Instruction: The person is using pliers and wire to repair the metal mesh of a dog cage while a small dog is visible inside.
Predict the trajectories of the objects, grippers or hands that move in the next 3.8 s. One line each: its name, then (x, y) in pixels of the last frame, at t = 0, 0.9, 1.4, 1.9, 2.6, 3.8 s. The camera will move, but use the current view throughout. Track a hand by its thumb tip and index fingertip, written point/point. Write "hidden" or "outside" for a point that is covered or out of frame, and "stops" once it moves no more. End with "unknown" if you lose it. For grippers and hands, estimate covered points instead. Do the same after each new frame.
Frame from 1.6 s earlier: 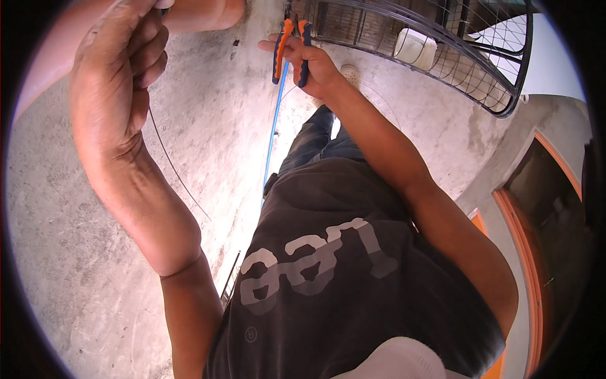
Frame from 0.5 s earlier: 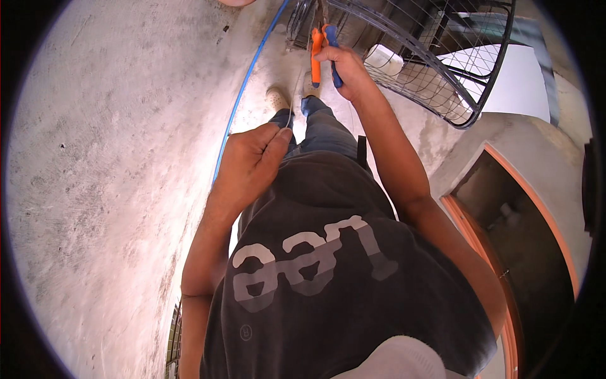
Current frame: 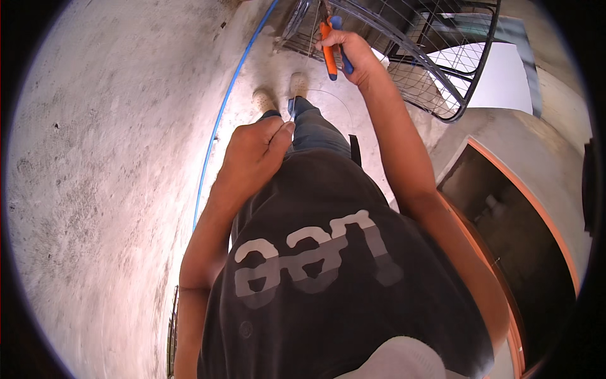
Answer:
orange and blue pliers: (330, 34) (351, 41) (362, 45) (327, 40) (314, 36) (339, 35)
long thin metal wire: (294, 106) (327, 131) (295, 128) (243, 114) outside (256, 107)
left hand: (288, 127)/(274, 144) (316, 177)/(320, 151) (279, 161)/(289, 145) (191, 149)/(211, 143) (140, 49)/(168, 55) (184, 153)/(205, 147)
right hand: (323, 40)/(319, 35) (349, 18)/(359, 9) (358, 56)/(357, 53) (338, 51)/(309, 43) (325, 45)/(291, 36) (331, 31)/(323, 31)

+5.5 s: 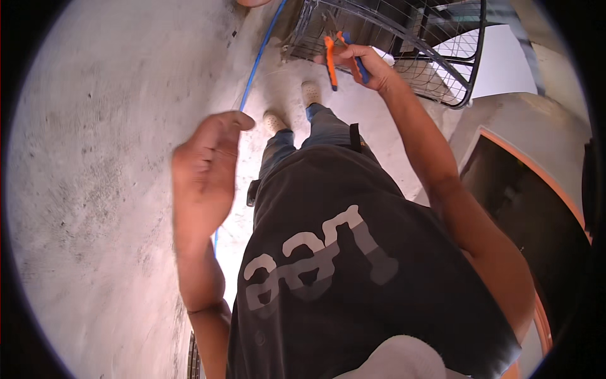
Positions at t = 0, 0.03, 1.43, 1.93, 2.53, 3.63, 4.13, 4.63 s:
orange and blue pliers: (339, 47) (336, 45) (319, 41) (312, 40) (309, 38) (311, 40) (332, 41) (351, 8)
long thin metal wire: (224, 225) (223, 228) hidden outside outside (217, 225) (246, 102) (298, 117)
right hand: (344, 55)/(327, 47) (342, 52)/(321, 44) (322, 49)/(302, 38) (309, 51)/(295, 43) (306, 49)/(293, 39) (308, 54)/(300, 42) (325, 46)/(323, 50) (363, 24)/(368, 19)

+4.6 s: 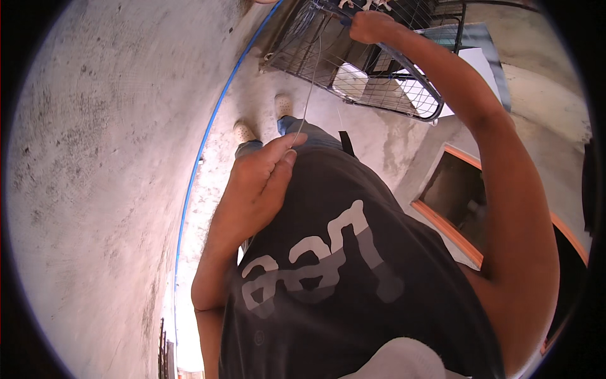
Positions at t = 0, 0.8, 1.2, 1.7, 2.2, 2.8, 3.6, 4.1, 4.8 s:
orange and blue pliers: (347, 19) (348, 16) (359, 46) (351, 24) (358, 65) (340, 191) (344, 219) (339, 218) (346, 210)
long thin metal wire: (309, 97) (288, 101) (223, 95) (240, 71) (233, 135) (237, 118) (206, 177) (199, 143) (196, 224)
left hand: (289, 159)/(298, 145) (272, 166)/(280, 151) (232, 131)/(236, 149) (205, 110)/(213, 139) (220, 158)/(221, 176) (236, 138)/(234, 151) (203, 233)/(198, 234) (200, 198)/(197, 197) (214, 289)/(206, 286)
right hand: (356, 34)/(359, 31) (366, 24)/(370, 20) (364, 55)/(371, 42) (355, 29)/(361, 21) (364, 78)/(370, 72) (337, 202)/(336, 203) (334, 223)/(337, 224) (341, 228)/(346, 227) (343, 223)/(349, 221)

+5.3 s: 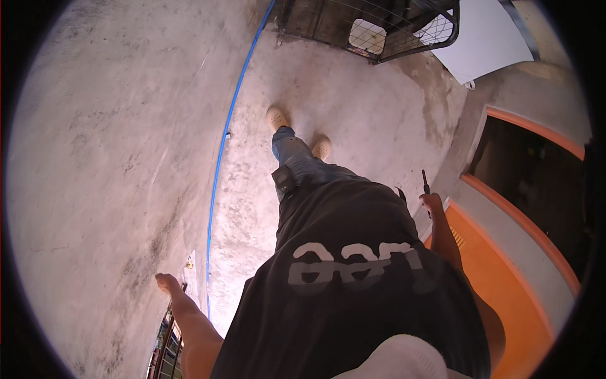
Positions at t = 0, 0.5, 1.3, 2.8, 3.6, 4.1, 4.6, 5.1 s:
orange and blue pliers: (426, 188) (374, 135) (339, 75) (342, 77) (320, 92) (318, 81) (313, 72) (313, 72)
long thin metal wire: (158, 171) hidden hidden (295, 22) (288, 32) (288, 59) (270, 50) (256, 71)
left hand: (163, 268)/(164, 268) (238, 222)/(234, 219) outside (294, 20)/(295, 19) (284, 33)/(285, 31) (291, 37)/(293, 36) (273, 55)/(274, 54) (263, 81)/(264, 79)
right hand: (421, 198)/(424, 199) (374, 154)/(383, 151) (347, 112)/(357, 112) (350, 114)/(357, 120) (326, 119)/(335, 119) (320, 103)/(328, 100) (346, 101)/(356, 94) (338, 196)/(340, 199)

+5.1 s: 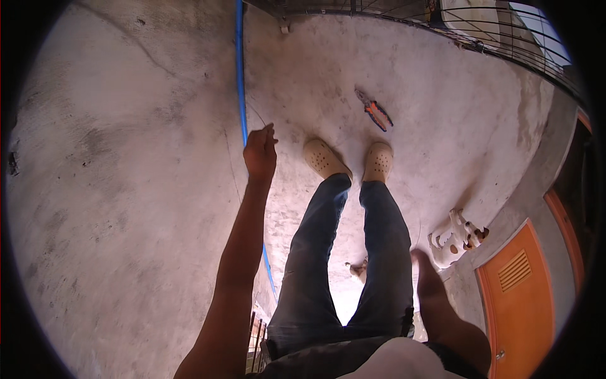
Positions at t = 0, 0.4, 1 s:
long thin metal wire: (258, 114) (271, 208) (332, 77)
left hand: (278, 130)/(280, 124) (260, 129)/(261, 122) (334, 100)/(335, 98)
right hand: (414, 233)/(415, 233) (393, 204)/(397, 203) (319, 39)/(323, 43)

